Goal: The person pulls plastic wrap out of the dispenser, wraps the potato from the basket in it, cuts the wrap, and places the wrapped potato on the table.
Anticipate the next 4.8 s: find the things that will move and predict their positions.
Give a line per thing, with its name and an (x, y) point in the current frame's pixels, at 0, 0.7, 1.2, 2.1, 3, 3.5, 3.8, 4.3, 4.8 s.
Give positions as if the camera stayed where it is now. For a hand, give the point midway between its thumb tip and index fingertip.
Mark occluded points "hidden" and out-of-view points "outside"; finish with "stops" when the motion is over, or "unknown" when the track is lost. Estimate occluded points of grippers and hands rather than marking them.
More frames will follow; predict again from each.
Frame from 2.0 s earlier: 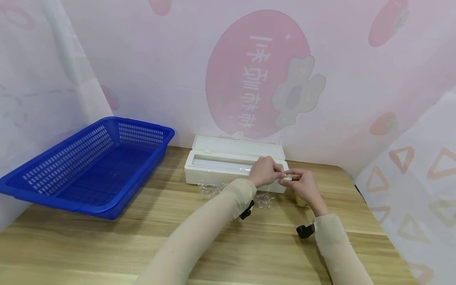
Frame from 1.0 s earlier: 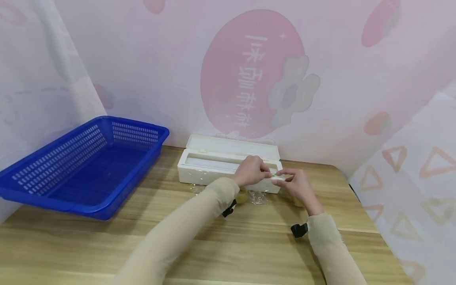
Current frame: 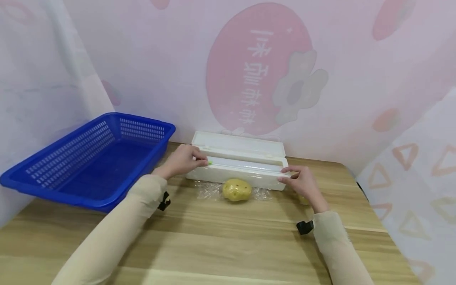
clear plastic wrap sheet: (234, 188) (234, 188) (234, 188) (234, 188) (239, 179) (239, 179) (238, 180) stops
green slide cutter: (209, 163) (195, 158) stops
left hand: (203, 163) (187, 157) (187, 157) (195, 160) (195, 165) (195, 167) (194, 169) (194, 170) (195, 179)
right hand: (270, 175) (273, 170) (273, 171) (273, 171) (273, 169) (271, 173) (270, 176) (270, 176) (271, 185)

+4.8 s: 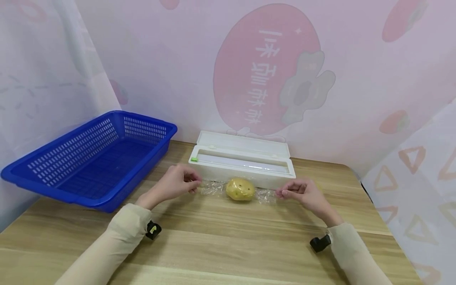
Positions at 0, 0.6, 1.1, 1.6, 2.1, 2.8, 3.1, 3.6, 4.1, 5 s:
clear plastic wrap sheet: (239, 189) (240, 191) (239, 191) (239, 191) (240, 192) (243, 191) (244, 191) (249, 205) (246, 205) (240, 208)
left hand: (193, 183) (196, 189) (196, 191) (197, 192) (200, 193) (230, 184) (230, 184) (232, 187) (233, 187) (229, 190)
right hand: (272, 193) (266, 193) (262, 194) (261, 196) (260, 198) (251, 180) (245, 184) (236, 190) (233, 190) (231, 190)

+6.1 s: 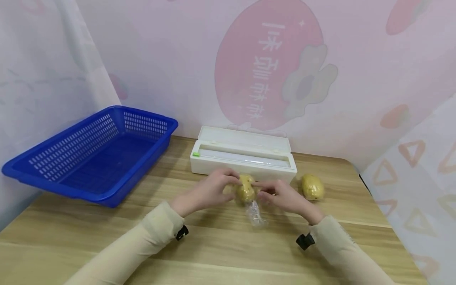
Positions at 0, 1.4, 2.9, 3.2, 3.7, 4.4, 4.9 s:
clear plastic wrap sheet: (249, 200) (248, 199) (243, 197) (242, 196) stops
left hand: (229, 190) (236, 207) (232, 193) (230, 192) (230, 191) (233, 194) (232, 196)
right hand: (245, 189) (245, 193) (238, 196) (237, 192) (234, 188) (233, 194) (232, 195)

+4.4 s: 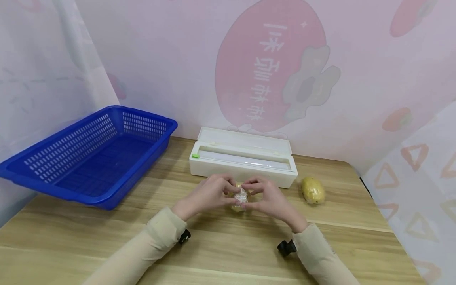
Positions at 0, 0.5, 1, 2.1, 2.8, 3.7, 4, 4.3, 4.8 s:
left hand: (232, 197) (231, 198) (230, 199) (228, 199) (228, 191) (228, 190) (227, 191) (229, 194) (233, 209)

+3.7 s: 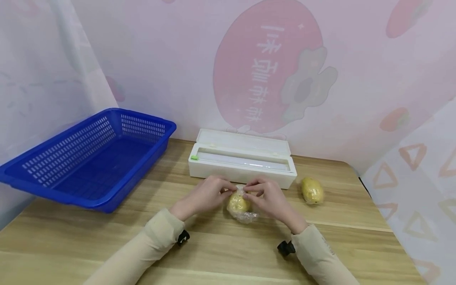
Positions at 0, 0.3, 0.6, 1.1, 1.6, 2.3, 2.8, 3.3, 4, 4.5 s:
left hand: (227, 191) (227, 192) (229, 195) (233, 211) (230, 207) (227, 192) (228, 196) stops

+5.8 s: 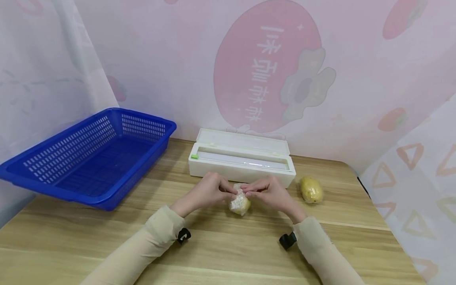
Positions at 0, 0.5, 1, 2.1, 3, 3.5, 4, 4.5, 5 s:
clear plastic wrap sheet: (239, 200) (240, 200) (240, 201) (240, 194) (243, 205) stops
left hand: (228, 194) (230, 192) (231, 193) (229, 194) (231, 196) (238, 195) (240, 205) stops
right hand: (236, 193) (236, 192) (231, 193) (234, 194) (239, 196) (240, 189) (238, 201) (239, 204) (238, 205)

